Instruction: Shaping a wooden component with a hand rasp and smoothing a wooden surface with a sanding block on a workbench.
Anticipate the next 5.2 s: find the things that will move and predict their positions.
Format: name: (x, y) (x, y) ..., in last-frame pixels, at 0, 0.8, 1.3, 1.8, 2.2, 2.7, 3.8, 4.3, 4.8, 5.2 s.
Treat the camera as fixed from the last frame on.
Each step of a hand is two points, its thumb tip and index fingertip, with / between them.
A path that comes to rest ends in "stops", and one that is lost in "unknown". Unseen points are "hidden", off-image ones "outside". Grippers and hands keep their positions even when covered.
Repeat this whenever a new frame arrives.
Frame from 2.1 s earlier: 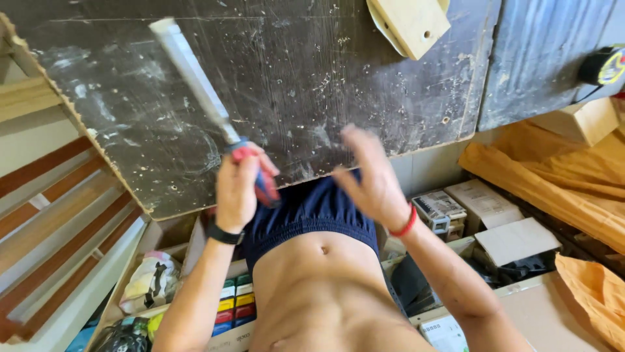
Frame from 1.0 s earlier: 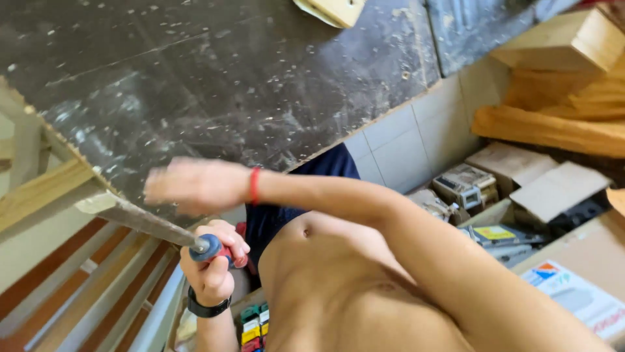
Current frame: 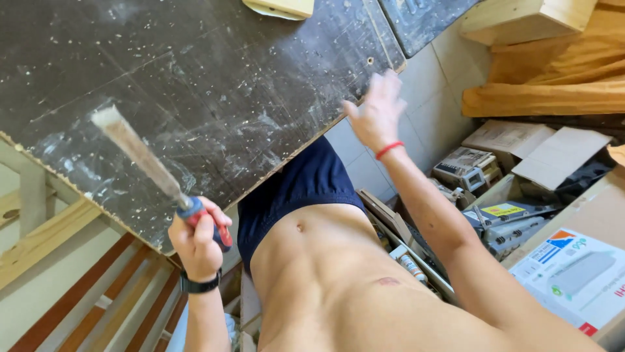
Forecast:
chisel with red and blue handle: (166, 182) (143, 207) (129, 198) (139, 214) (136, 185) (125, 185) (119, 186) stops
wooden sanding block: (279, 6) (279, 6) (284, 10) (289, 14) (284, 63) (271, 73) (269, 66) (262, 61) (266, 73) (267, 81)
left hand: (206, 211)/(217, 213) (181, 220)/(189, 225) (163, 216)/(168, 216) (170, 234)/(165, 234) (160, 212)/(157, 206) (149, 210)/(150, 203) (143, 214)/(145, 200) stops
right hand: (344, 104)/(375, 78) (397, 98)/(423, 90) unknown

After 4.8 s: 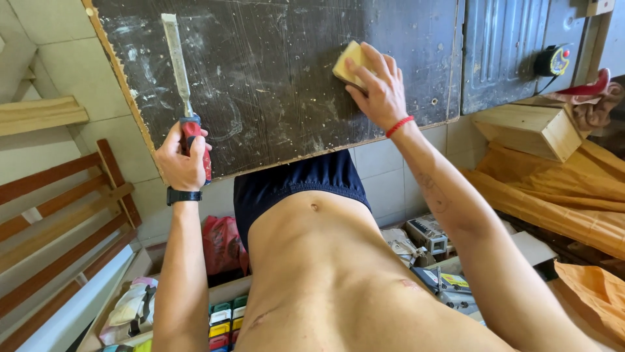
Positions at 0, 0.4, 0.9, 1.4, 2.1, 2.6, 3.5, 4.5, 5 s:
wooden sanding block: (358, 67) (356, 74) (349, 78) (351, 67) (364, 42) (362, 41) (371, 33) (383, 75) (370, 48)
right hand: (348, 87)/(349, 62) (348, 94)/(344, 71) (339, 98)/(336, 77) (344, 86)/(338, 65) (357, 62)/(356, 38) (357, 60)/(353, 38) (362, 52)/(361, 30) (391, 57)/(384, 48) (358, 62)/(365, 42)

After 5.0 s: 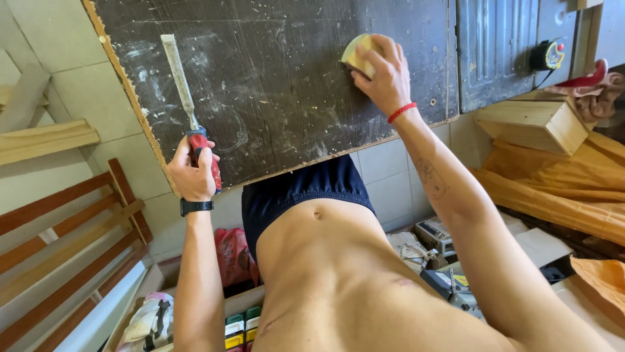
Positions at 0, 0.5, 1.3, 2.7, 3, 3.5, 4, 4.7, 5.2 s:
wooden sanding block: (366, 58) (366, 49) (368, 29) (374, 42) (358, 33) (355, 44) (353, 49) (367, 55) (369, 79)
right hand: (355, 72)/(361, 53) (357, 65)/(359, 45) (358, 49)/(361, 27) (366, 63)/(365, 41) (348, 52)/(355, 34) (348, 61)/(351, 43) (345, 65)/(349, 47) (356, 70)/(363, 53) (360, 95)/(361, 78)

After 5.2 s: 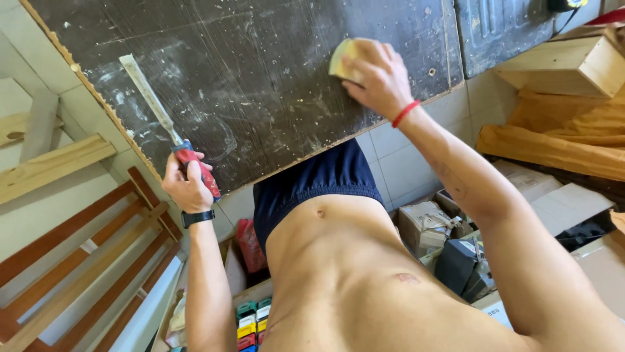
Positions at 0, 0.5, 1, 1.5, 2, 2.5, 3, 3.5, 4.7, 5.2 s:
wooden sanding block: (353, 62) (361, 56) (365, 49) (369, 52) (353, 53) (320, 44) (340, 5) outside outside (330, 20)
right hand: (346, 81)/(344, 63) (355, 75)/(353, 61) (358, 70)/(353, 52) (363, 70)/(355, 52) (352, 72)/(344, 58) (321, 65)/(310, 50) (334, 24)/(336, 5) outside (331, 23)/outside (332, 43)/(323, 24)

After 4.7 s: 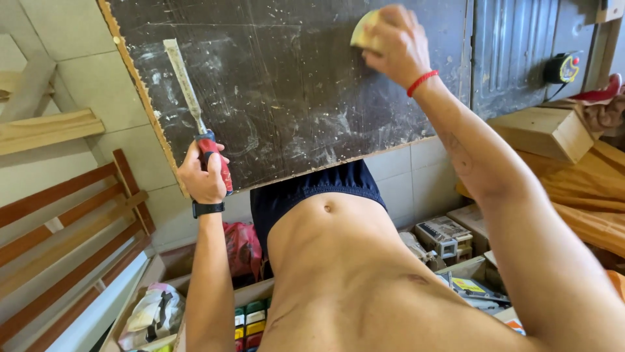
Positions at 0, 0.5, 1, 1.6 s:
wooden sanding block: (375, 32) (369, 49) (408, 60) (336, 118)
right hand: (368, 51)/(370, 31) (365, 69)/(362, 51) (398, 79)/(399, 61) (334, 134)/(322, 115)

